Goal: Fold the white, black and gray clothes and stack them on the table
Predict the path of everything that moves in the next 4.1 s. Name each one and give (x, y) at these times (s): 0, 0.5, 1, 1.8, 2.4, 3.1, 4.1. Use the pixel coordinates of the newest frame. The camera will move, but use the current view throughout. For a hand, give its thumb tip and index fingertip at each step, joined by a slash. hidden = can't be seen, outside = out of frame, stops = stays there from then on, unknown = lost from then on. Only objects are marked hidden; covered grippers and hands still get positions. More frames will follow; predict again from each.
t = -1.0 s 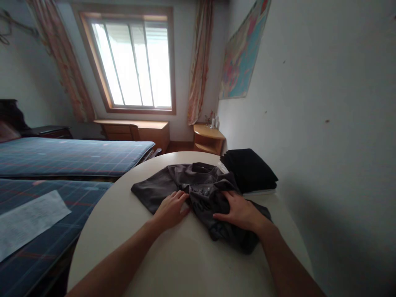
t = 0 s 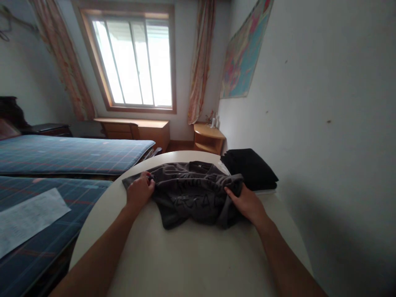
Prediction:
gray printed T-shirt: (193, 194) (191, 192) (187, 187) (174, 171) (188, 192) (189, 190) (184, 185)
left hand: (151, 181)/(149, 177) (173, 219)/(176, 200) (163, 193)/(168, 189) (157, 182)/(155, 174) (152, 176)/(142, 163) (134, 178)/(135, 168) (156, 181)/(155, 176)
right hand: (227, 187)/(234, 183) (223, 191)/(232, 176) (206, 206)/(211, 180) (195, 179)/(196, 169) (216, 180)/(225, 166) (242, 192)/(231, 189) (220, 196)/(215, 196)

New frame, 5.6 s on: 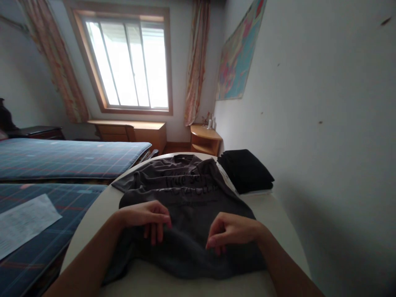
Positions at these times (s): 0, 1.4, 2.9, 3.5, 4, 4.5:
gray printed T-shirt: (186, 214) (178, 222) (184, 209) (183, 202) (182, 214) (181, 213)
left hand: (173, 218)/(170, 229) (152, 216)/(151, 204) (185, 182)/(177, 174) (177, 173)/(178, 171) (185, 192)/(185, 191) (188, 244)/(194, 234)
right hand: (209, 245)/(209, 250) (206, 263)/(201, 227) (197, 186)/(203, 179) (193, 178)/(193, 177) (194, 194)/(194, 186) (201, 201)/(197, 199)

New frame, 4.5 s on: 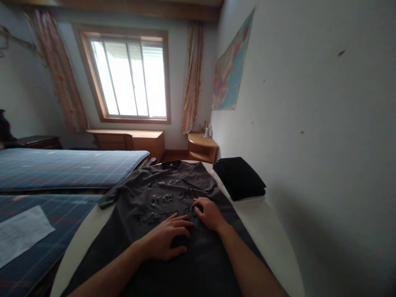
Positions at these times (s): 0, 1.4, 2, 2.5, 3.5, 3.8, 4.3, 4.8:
gray printed T-shirt: (176, 221) (181, 220) (180, 213) (180, 214) (176, 220) stops
left hand: (183, 252)/(189, 242) (183, 193)/(178, 185) (183, 192)/(181, 183) (183, 193)/(182, 184) (192, 208)/(198, 195) (197, 213)/(202, 203) (196, 203)/(198, 192) (196, 203)/(197, 192)
right hand: (196, 208)/(192, 207) (197, 192)/(198, 188) (212, 168)/(210, 168) (197, 187)/(200, 183) (207, 189)/(210, 184) (212, 187)/(212, 184) (214, 188)/(214, 180) (215, 187)/(211, 184)

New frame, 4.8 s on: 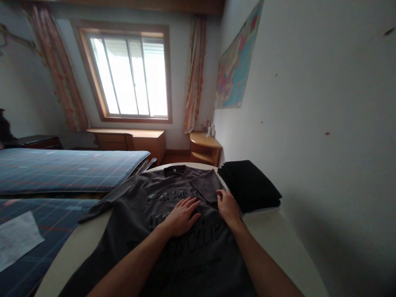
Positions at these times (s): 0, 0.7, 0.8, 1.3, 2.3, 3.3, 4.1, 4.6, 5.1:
gray printed T-shirt: (176, 234) (173, 233) (172, 233) (176, 234) (175, 226) (169, 227) (158, 250) (156, 244) (162, 242)
left hand: (200, 215)/(201, 202) (188, 196)/(192, 187) (192, 200)/(196, 191) (194, 189)/(188, 186) unknown
right hand: (220, 196)/(217, 192) (204, 217)/(191, 213) (212, 224)/(206, 217) (221, 231)/(219, 234) (221, 259)/(216, 241) (188, 291)/(193, 276) (209, 242)/(208, 239) (214, 232)/(209, 231) (220, 221)/(218, 223)

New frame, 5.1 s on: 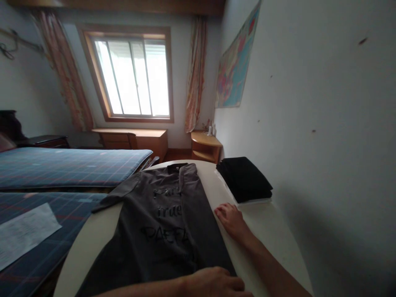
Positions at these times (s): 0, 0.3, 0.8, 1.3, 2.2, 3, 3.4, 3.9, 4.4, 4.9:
gray printed T-shirt: (166, 224) (165, 220) (168, 214) (184, 216) (177, 211) (181, 218) (180, 216) (179, 217) stops
left hand: outside (225, 288)/(234, 264) (215, 266)/(228, 255) (231, 275)/(240, 268) (204, 221)/(209, 210) (127, 189)/(122, 185) (140, 172)/(143, 161) (157, 195)/(157, 188) (143, 200)/(146, 192) (141, 199)/(149, 196)
right hand: (216, 209)/(215, 211) (207, 198)/(207, 196) (200, 185)/(203, 186) (211, 186)/(214, 178) (197, 179)/(200, 175) (195, 182)/(200, 175) (196, 181)/(199, 176) (175, 195)/(172, 186) (168, 196)/(166, 197) (170, 196)/(168, 192)

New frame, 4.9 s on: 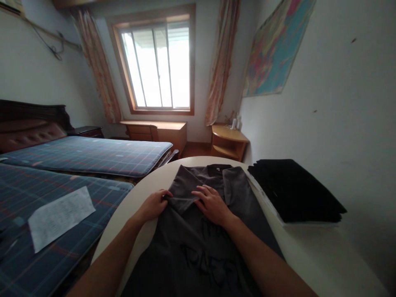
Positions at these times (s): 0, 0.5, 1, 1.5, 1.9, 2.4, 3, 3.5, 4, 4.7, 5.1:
gray printed T-shirt: (203, 229) (202, 231) (205, 236) (216, 238) (223, 236) (228, 236) (224, 232) (219, 219) (221, 220) (229, 241) (232, 240)
left hand: (164, 200)/(172, 197) (170, 195)/(174, 189) (174, 191)/(179, 183) (205, 220)/(213, 210) (209, 223)/(215, 216) (223, 231)/(228, 226) (213, 227)/(215, 215) (203, 212)/(205, 206) (209, 247)/(207, 231) (219, 289)/(233, 266) (223, 292)/(238, 284)
right hand: (195, 201)/(193, 195) (196, 196)/(197, 187) (199, 192)/(199, 188) (211, 182)/(214, 174) (215, 185)/(212, 173) (222, 185)/(216, 176) (215, 192)/(218, 184) (212, 179)/(214, 173) (215, 180)/(213, 177) outside outside

